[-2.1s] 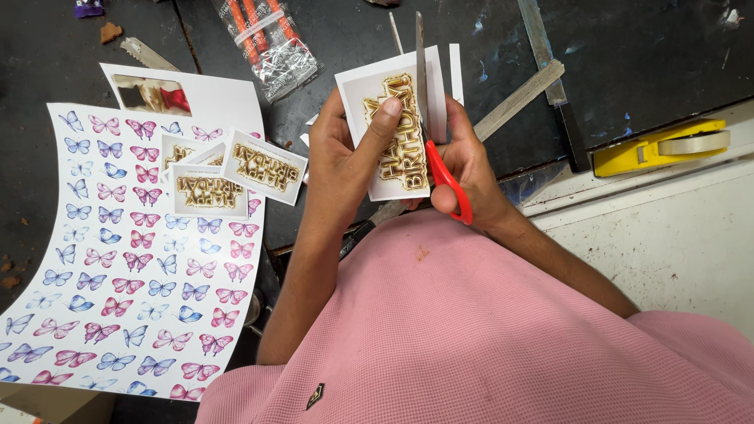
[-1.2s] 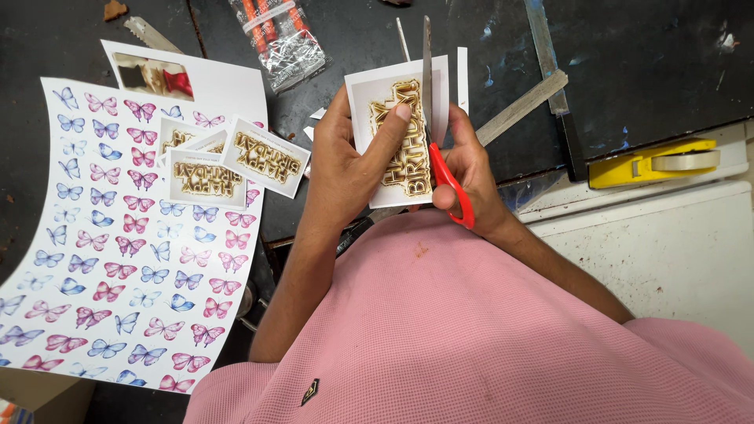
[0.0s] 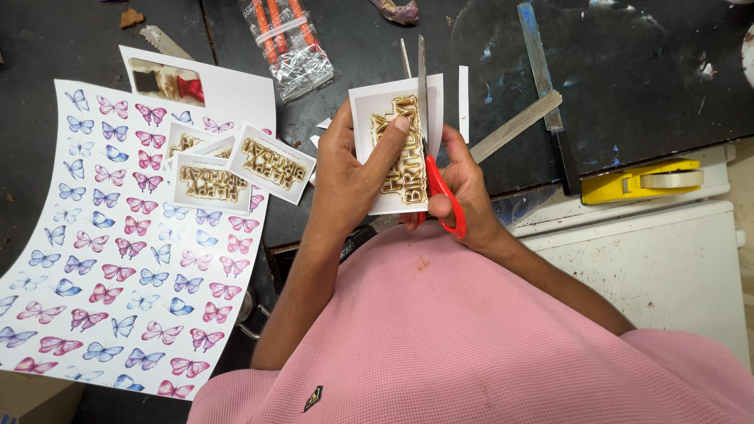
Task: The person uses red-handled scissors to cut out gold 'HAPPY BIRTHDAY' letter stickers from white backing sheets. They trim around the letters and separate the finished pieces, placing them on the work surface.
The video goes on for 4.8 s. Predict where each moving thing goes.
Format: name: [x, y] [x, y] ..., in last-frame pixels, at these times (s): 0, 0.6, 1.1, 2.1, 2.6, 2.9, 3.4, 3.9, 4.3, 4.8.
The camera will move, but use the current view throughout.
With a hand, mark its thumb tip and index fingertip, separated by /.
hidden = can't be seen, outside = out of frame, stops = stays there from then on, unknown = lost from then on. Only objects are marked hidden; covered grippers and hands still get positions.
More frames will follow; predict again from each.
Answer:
red-handled scissors: [428, 153] [427, 152] [430, 151] [428, 156] [439, 149] [447, 145] [445, 148] [444, 147] [441, 148] [437, 148]
gold HAPPY BIRTHDAY sticker card: [397, 145] [394, 142] [397, 147] [393, 151] [410, 150] [416, 152] [416, 149] [416, 150] [413, 149] [408, 148]
left hand: [401, 122]/[399, 111] [386, 128]/[344, 70] [392, 130]/[350, 70] [388, 129]/[351, 61] [405, 134]/[367, 80] [415, 137]/[375, 86] [413, 136]/[373, 91] [411, 136]/[374, 93] [409, 136]/[372, 92] [401, 135]/[365, 86]
right hand: [440, 207]/[429, 122] [447, 206]/[433, 118] [450, 200]/[433, 115] [445, 213]/[427, 117] [464, 200]/[428, 116] [477, 203]/[434, 110] [472, 198]/[430, 118] [473, 202]/[433, 120] [469, 201]/[431, 123] [458, 201]/[434, 121]

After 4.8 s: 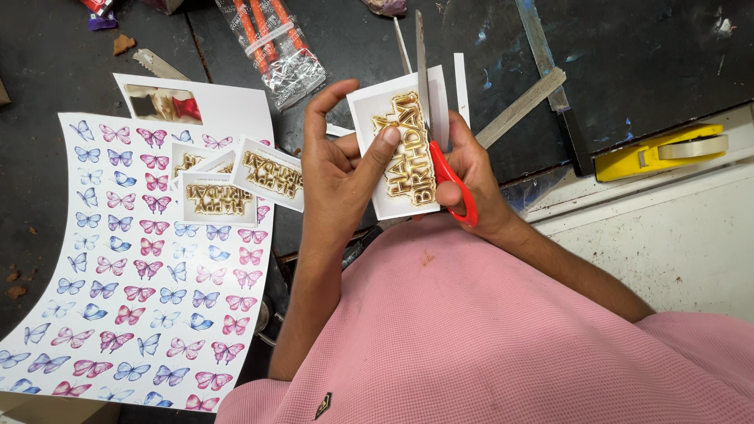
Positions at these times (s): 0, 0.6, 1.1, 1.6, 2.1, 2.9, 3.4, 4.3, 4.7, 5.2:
red-handled scissors: [430, 140] [424, 142] [418, 145] [414, 151] [411, 151] [409, 150] [413, 147] [395, 159] [386, 162] [389, 162]
gold HAPPY BIRTHDAY sticker card: [399, 144] [388, 144] [375, 145] [369, 151] [365, 150] [328, 123] [332, 92] [309, 121] [300, 128] [307, 123]
left hand: [390, 131]/[350, 84] [375, 126]/[338, 81] [363, 128]/[327, 73] [358, 138]/[330, 79] [355, 140]/[324, 79] [319, 120]/[271, 75] [334, 128]/[329, 98] [329, 150]/[340, 129] [337, 143]/[331, 128] [343, 139]/[342, 124]
right hand: [453, 194]/[427, 112] [442, 203]/[429, 108] [437, 207]/[426, 109] [433, 212]/[415, 115] [431, 212]/[415, 116] [423, 211]/[411, 111] [420, 204]/[417, 116] [408, 209]/[395, 131] [404, 213]/[381, 144] [407, 213]/[379, 171]

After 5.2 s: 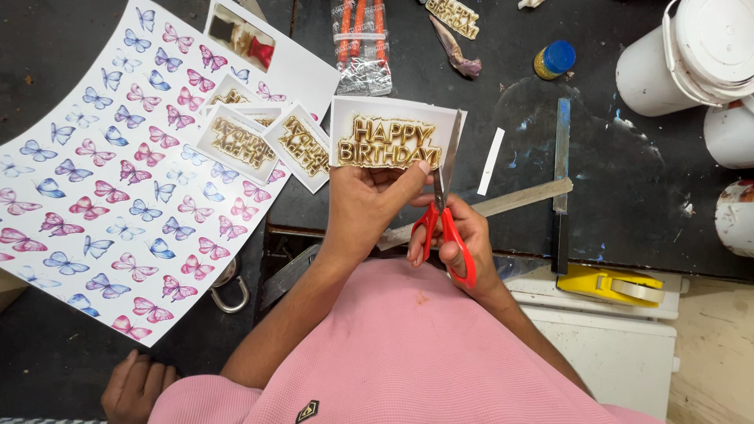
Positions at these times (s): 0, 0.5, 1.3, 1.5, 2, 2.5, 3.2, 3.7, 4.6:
red-handled scissors: [442, 203] [442, 200] [447, 207] [444, 202] [443, 203] [444, 201] [452, 200] [457, 200] [463, 198]
gold HAPPY BIRTHDAY sticker card: [394, 137] [396, 135] [404, 140] [397, 139] [397, 138] [397, 137] [405, 141] [410, 143] [415, 149]
left hand: [419, 165]/[421, 153] [423, 170]/[425, 157] [428, 174]/[429, 163] [425, 174]/[426, 163] [424, 174]/[426, 164] [425, 172]/[426, 162] [436, 176]/[434, 161] [435, 161]/[439, 161] [445, 165]/[447, 162]
right hand: [453, 254]/[415, 204] [449, 251]/[419, 197] [455, 257]/[422, 205] [454, 255]/[420, 202] [452, 257]/[419, 207] [453, 256]/[421, 205] [472, 253]/[424, 204] [479, 254]/[425, 199] [485, 254]/[433, 188]

